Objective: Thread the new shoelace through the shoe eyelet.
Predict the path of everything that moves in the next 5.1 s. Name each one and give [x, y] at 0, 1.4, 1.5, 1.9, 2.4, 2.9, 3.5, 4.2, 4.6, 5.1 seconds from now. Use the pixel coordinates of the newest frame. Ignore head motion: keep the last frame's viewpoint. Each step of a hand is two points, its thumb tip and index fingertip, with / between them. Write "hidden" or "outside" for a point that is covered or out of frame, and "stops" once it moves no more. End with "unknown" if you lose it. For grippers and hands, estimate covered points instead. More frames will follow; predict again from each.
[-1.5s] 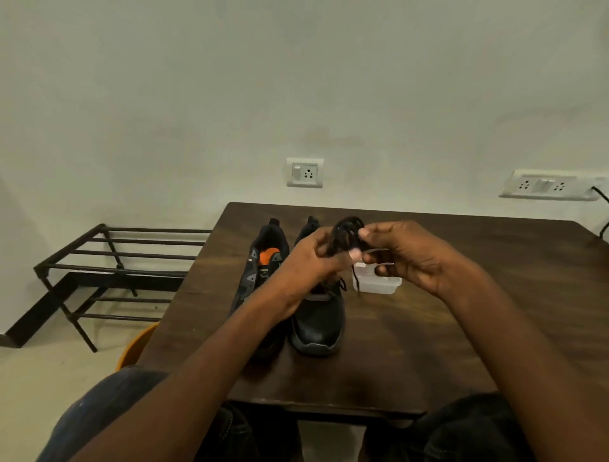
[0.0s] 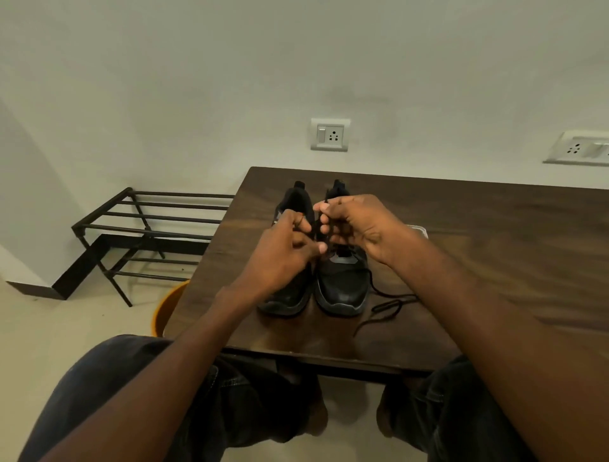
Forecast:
black shoelace: [381, 299] [370, 317] [370, 317] [367, 316] [370, 312] [365, 316] [358, 266] stops
black shoe with orange tongue tab: [288, 252] [288, 252] [286, 254] [284, 254] [280, 255] stops
left hand: [319, 245]/[310, 233] [290, 253]/[293, 253] [290, 253]/[293, 253] [289, 249]/[288, 251] [262, 220]/[272, 213] [268, 256]/[287, 235] [266, 253]/[280, 239] stops
right hand: [323, 210]/[316, 211] [308, 255]/[300, 252] [307, 256]/[298, 245] [293, 261]/[287, 246] [288, 229]/[281, 229] [294, 232]/[289, 233] [285, 254]/[284, 251] stops

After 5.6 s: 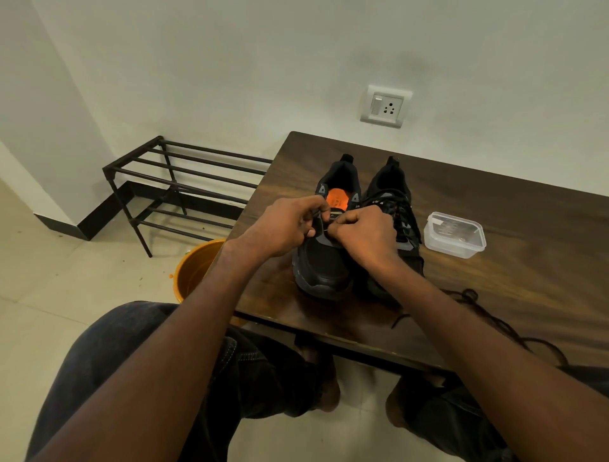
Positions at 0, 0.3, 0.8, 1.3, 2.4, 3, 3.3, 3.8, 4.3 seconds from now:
black shoelace: [415, 259] [415, 258] [415, 304] [414, 308] [417, 319] [415, 317] [419, 316] [342, 238] [374, 228]
left hand: [310, 228]/[327, 218] [311, 231]/[329, 217] [315, 221]/[319, 223] [318, 227]/[317, 228] [324, 231]/[319, 232] [327, 234]/[321, 230] [322, 205]/[325, 211] [298, 234]/[294, 225] [323, 231]/[320, 229]
right hand: [330, 225]/[328, 224] [327, 233]/[321, 230] [331, 240]/[327, 223] [331, 242]/[331, 212] [332, 245]/[333, 213] [334, 242]/[335, 213] [336, 243]/[336, 212] [347, 242]/[344, 204] [400, 222]/[402, 208]

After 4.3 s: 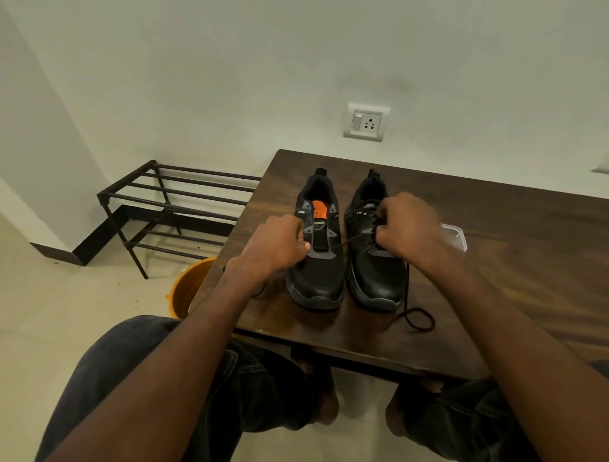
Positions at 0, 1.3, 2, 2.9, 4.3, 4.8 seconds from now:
black shoelace: [357, 237] [331, 205] [307, 236] [325, 249] [323, 180] [314, 236]
black shoe with orange tongue tab: [317, 245] [340, 253] [327, 257] [320, 247] stops
left hand: [309, 243]/[305, 242] [332, 167]/[339, 158] [288, 142]/[289, 156] [319, 247]/[300, 238] [334, 81]/[342, 110] [301, 232]/[282, 233]
right hand: [381, 230]/[382, 217] [345, 206]/[340, 218] [352, 213]/[349, 222] [342, 249]/[330, 243] [368, 133]/[344, 152] [338, 242]/[333, 238]

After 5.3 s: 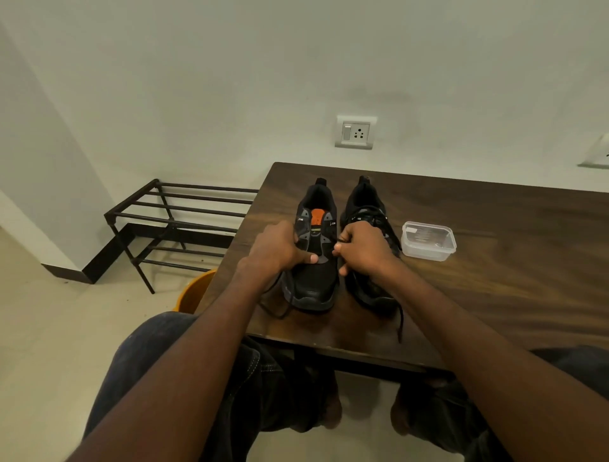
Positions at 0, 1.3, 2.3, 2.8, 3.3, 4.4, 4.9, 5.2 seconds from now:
black shoelace: [319, 255] [285, 259] [287, 261] [307, 239] [307, 241] [290, 254] [290, 246] [292, 253]
left hand: [317, 257]/[299, 242] [309, 220]/[302, 223] [309, 224]/[313, 229] [302, 239]/[320, 219] [300, 233]/[313, 224] [303, 217]/[300, 220] [289, 193]/[296, 202] [306, 218]/[307, 224]
right hand: [338, 246]/[338, 250] [329, 230]/[328, 242] [316, 230]/[314, 216] [327, 233]/[320, 230] [316, 235]/[312, 231] [321, 244]/[316, 226] stops

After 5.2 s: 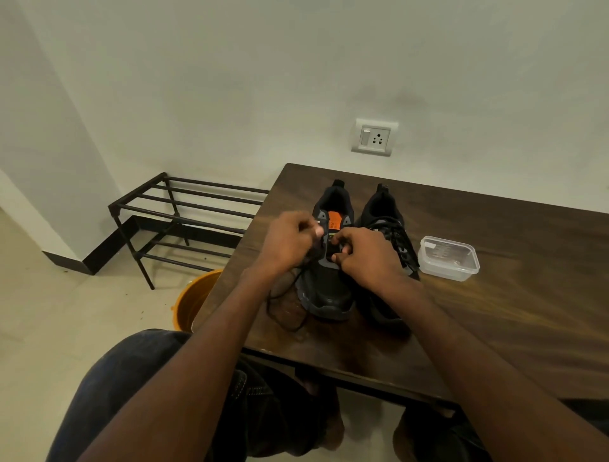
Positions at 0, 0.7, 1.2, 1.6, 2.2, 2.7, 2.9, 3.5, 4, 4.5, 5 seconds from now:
black shoelace: [303, 262] [294, 262] [294, 269] [293, 266] [300, 270] [353, 229] [353, 237] [326, 258] [309, 264] [299, 271] [304, 268]
left hand: [320, 226]/[321, 232] [296, 181]/[297, 189] [306, 221]/[309, 226] [292, 237]/[290, 238] [298, 247]/[331, 233] [312, 230]/[333, 224] [353, 183]/[366, 190] [342, 244]/[342, 248] [315, 241]/[317, 248] [330, 240]/[332, 243] [324, 239]/[328, 236]
right hand: [333, 255]/[331, 237] [332, 257]/[333, 237] [333, 258]/[334, 236] [320, 259]/[307, 245] [326, 264]/[331, 251] [414, 198]/[406, 204] [372, 217]/[365, 240] [350, 222]/[346, 238] [358, 231]/[350, 227] [349, 229]/[344, 225] [341, 227]/[344, 226]

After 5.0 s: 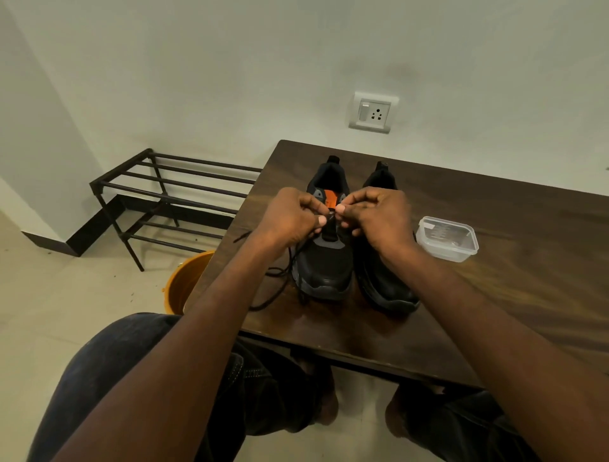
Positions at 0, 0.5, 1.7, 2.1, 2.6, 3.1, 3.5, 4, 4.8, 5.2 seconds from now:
black shoelace: [301, 249] [305, 245] [336, 236] [354, 223] [354, 224] [351, 226] [351, 227] [352, 228] [345, 231] [360, 214]
left hand: [322, 218]/[327, 216] [313, 214]/[318, 217] [333, 225]/[338, 220] [321, 216]/[328, 221] [318, 216]/[329, 222] [317, 216]/[329, 224] [317, 216]/[329, 224] [316, 218]/[329, 225] [319, 211]/[322, 205] [336, 172]/[353, 200]
right hand: [340, 206]/[343, 205] [333, 213]/[345, 217] [342, 232]/[343, 234] [432, 182]/[436, 181] [430, 194]/[429, 179] [415, 205]/[413, 179] [419, 213]/[418, 196] [383, 216]/[386, 199] [352, 233]/[363, 239] [375, 164]/[372, 175]

